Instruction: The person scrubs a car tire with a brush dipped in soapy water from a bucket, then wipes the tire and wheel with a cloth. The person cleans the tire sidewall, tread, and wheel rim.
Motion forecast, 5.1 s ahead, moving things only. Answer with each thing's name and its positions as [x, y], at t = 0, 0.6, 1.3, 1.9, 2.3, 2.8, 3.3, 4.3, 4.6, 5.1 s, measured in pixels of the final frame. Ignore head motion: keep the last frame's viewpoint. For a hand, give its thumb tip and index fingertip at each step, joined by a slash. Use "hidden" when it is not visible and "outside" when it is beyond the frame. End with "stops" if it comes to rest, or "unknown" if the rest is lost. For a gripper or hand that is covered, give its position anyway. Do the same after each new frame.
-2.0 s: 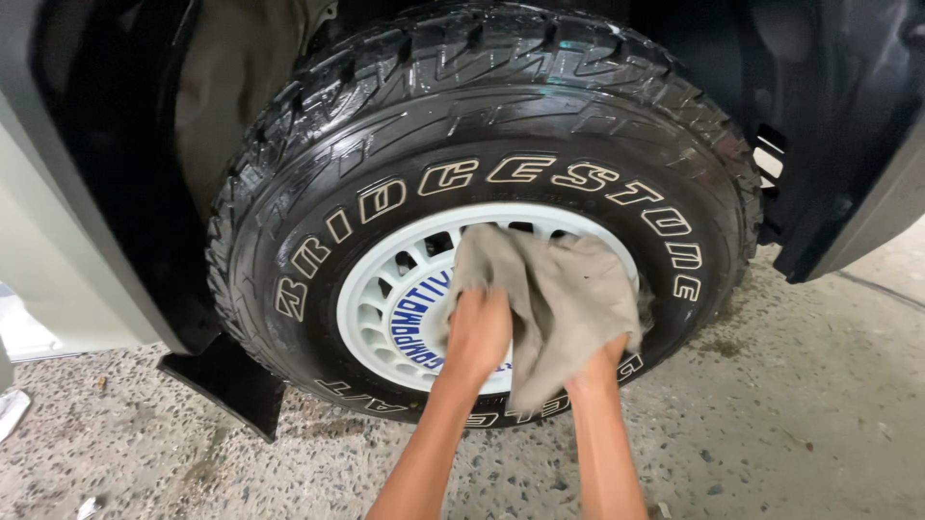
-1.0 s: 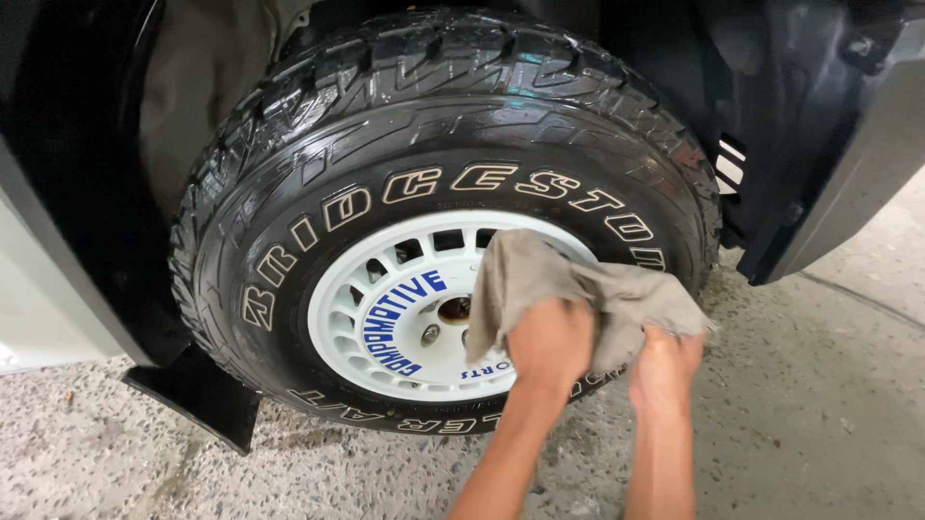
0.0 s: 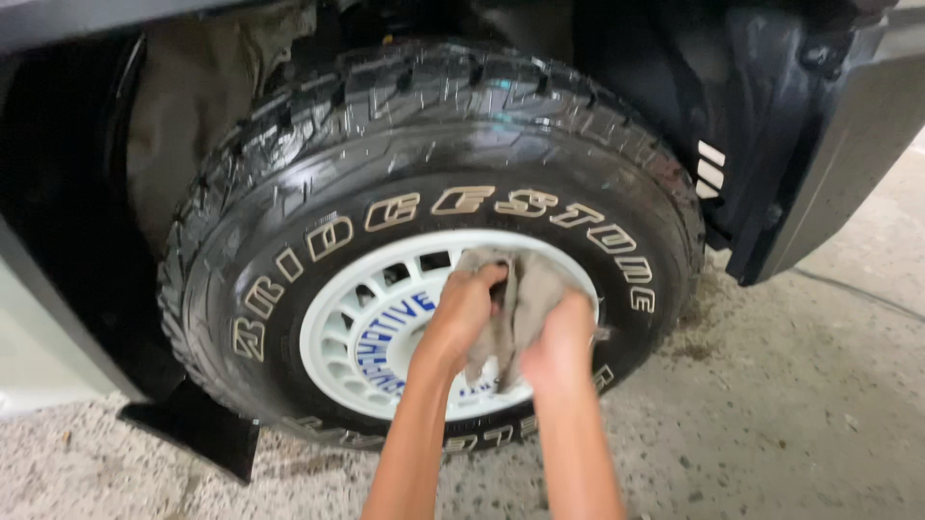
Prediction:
grey-beige cloth: [520, 300] [506, 296] [557, 338] [527, 308] [589, 359] [607, 347] [621, 346] [621, 333] [628, 364] [636, 360]
left hand: [511, 280]/[508, 304] [497, 321]/[496, 343] [538, 359]/[532, 378] [517, 367]/[520, 384] [566, 373]/[537, 405] [587, 356]/[577, 382] [595, 353]/[581, 345] [608, 341]/[593, 327] [609, 368]/[591, 344] [601, 364]/[598, 362]
right hand: [539, 283]/[534, 272] [512, 288]/[521, 288] [599, 349]/[601, 329] [519, 292]/[550, 293] [624, 374]/[615, 333] [653, 370]/[686, 369] [665, 376]/[723, 386] [673, 382]/[716, 382] [668, 384]/[730, 390] [666, 376]/[704, 386]

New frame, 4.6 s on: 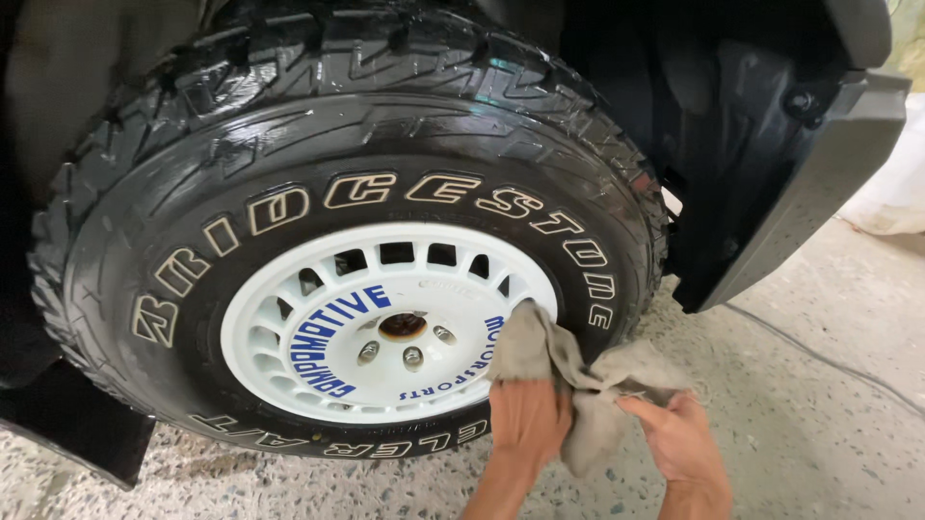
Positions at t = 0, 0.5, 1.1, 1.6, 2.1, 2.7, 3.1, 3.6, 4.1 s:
grey-beige cloth: [581, 378] [590, 376] [590, 426] [584, 389] [597, 393] [569, 386] [571, 423] [514, 351] [567, 393]
left hand: [563, 382]/[547, 355] [554, 376]/[550, 374] [529, 387]/[541, 372] [548, 354]/[535, 351] [542, 372]/[549, 359] [535, 401]/[539, 398] [536, 413]/[539, 400] [518, 384]/[528, 366] [542, 395]/[549, 392]
right hand: [616, 401]/[674, 413] [618, 394]/[653, 408] [645, 427]/[674, 435] [609, 401]/[676, 424] [628, 410]/[699, 431] [583, 395]/[625, 409] [579, 395]/[559, 382] [513, 371]/[516, 365] [632, 384]/[605, 365]

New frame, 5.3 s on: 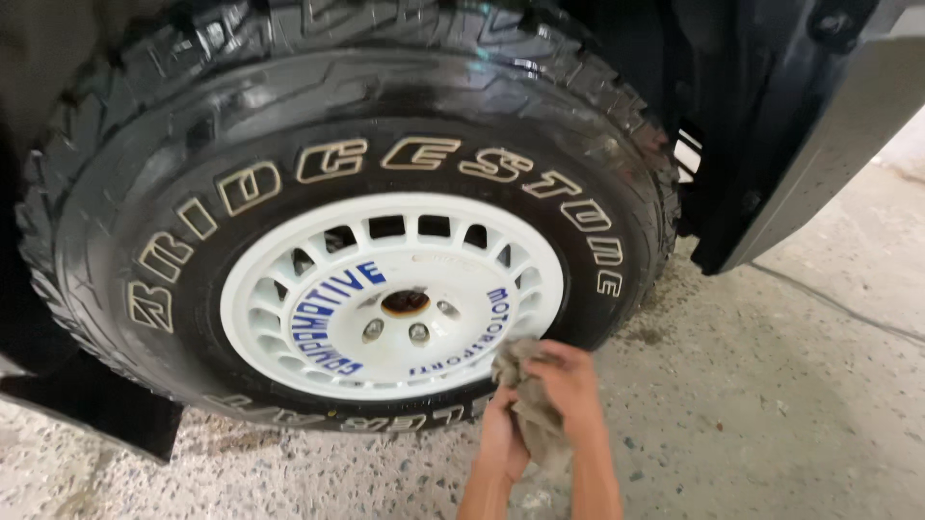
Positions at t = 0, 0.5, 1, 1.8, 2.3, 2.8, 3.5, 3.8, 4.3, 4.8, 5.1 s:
grey-beige cloth: [530, 397] [528, 365] [487, 375] [520, 388] [470, 408] [452, 410] [436, 411] [430, 421] [431, 368] [319, 343] [368, 387]
left hand: [529, 399]/[533, 383] [534, 394]/[519, 386] [510, 387]/[518, 387] [506, 425]/[493, 410] [469, 415]/[478, 411] [436, 423]/[446, 424] [429, 417]/[437, 419] [426, 414]/[434, 417] [404, 402]/[376, 374] [308, 372]/[277, 345] [372, 403]/[365, 395]
right hand: [532, 372]/[530, 371] [549, 369]/[541, 361] [488, 387]/[494, 354] [531, 383]/[536, 372] [471, 389]/[469, 370] [469, 394]/[473, 386] [446, 403]/[453, 391] [443, 403]/[432, 399] [467, 361]/[489, 344] [379, 327]/[396, 309] [414, 376]/[406, 353]

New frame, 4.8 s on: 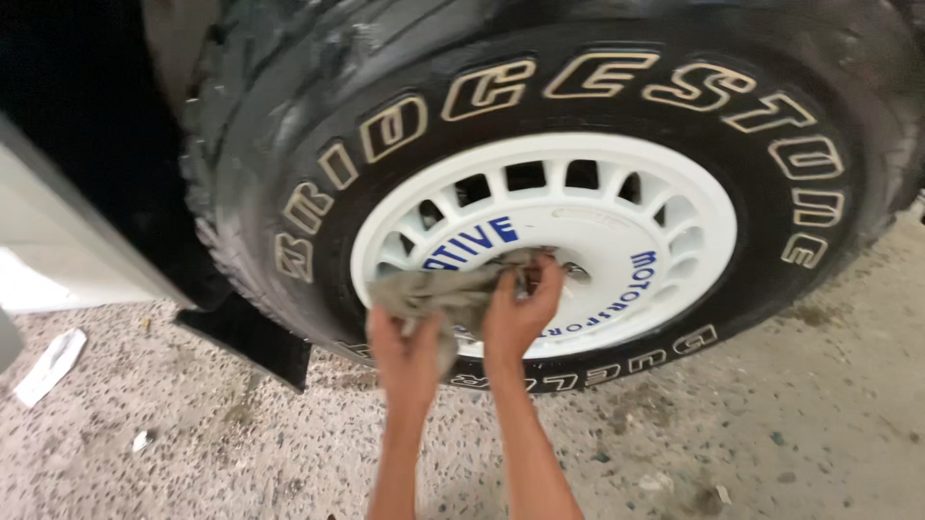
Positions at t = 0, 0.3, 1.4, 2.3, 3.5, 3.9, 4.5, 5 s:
grey-beige cloth: [451, 296] [497, 345] [442, 239] [434, 252] [471, 244] [549, 279] [493, 273] [510, 269]
left hand: [442, 325]/[412, 296] [501, 361]/[491, 352] [410, 255]/[429, 237] [403, 257]/[432, 246] [441, 231]/[460, 252] [400, 286]/[443, 249] [413, 254]/[433, 229] [436, 244]/[473, 225]
right hand: [511, 283]/[530, 264] [547, 337]/[539, 312] [413, 247]/[455, 250] [419, 269]/[432, 283] [483, 210]/[495, 202] [741, 290]/[751, 228] [631, 300]/[568, 292] [651, 303]/[601, 284]

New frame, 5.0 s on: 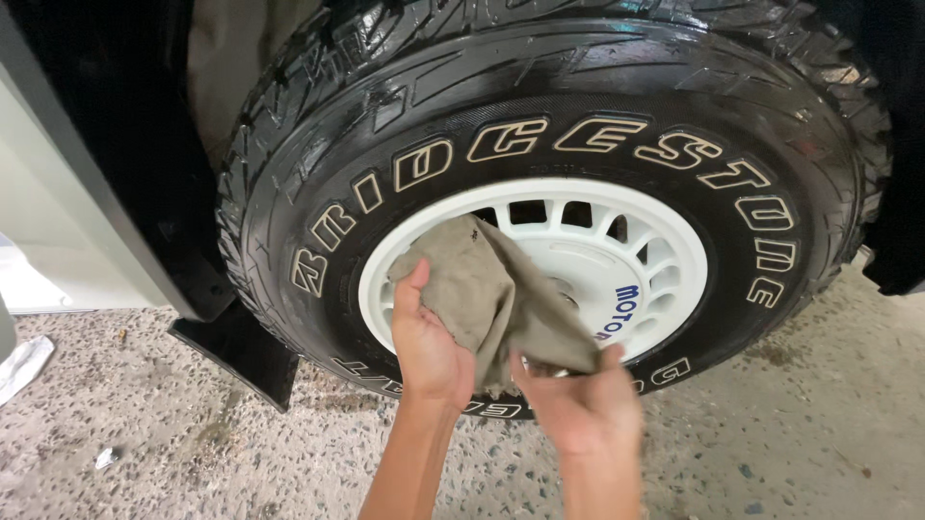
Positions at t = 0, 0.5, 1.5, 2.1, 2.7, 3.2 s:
grey-beige cloth: [488, 300] [517, 284] [477, 296] [450, 277] [436, 325] [396, 292]
left hand: [422, 275]/[456, 258] [442, 260]/[464, 246] [433, 314]/[430, 286] [426, 305]/[432, 303] [416, 336]/[408, 321] [399, 321]/[419, 307]
right hand: [613, 338]/[570, 319] [567, 261]/[548, 276] [480, 301]/[514, 299] [452, 301]/[475, 325] [442, 339]/[452, 347] [412, 308]/[440, 331]

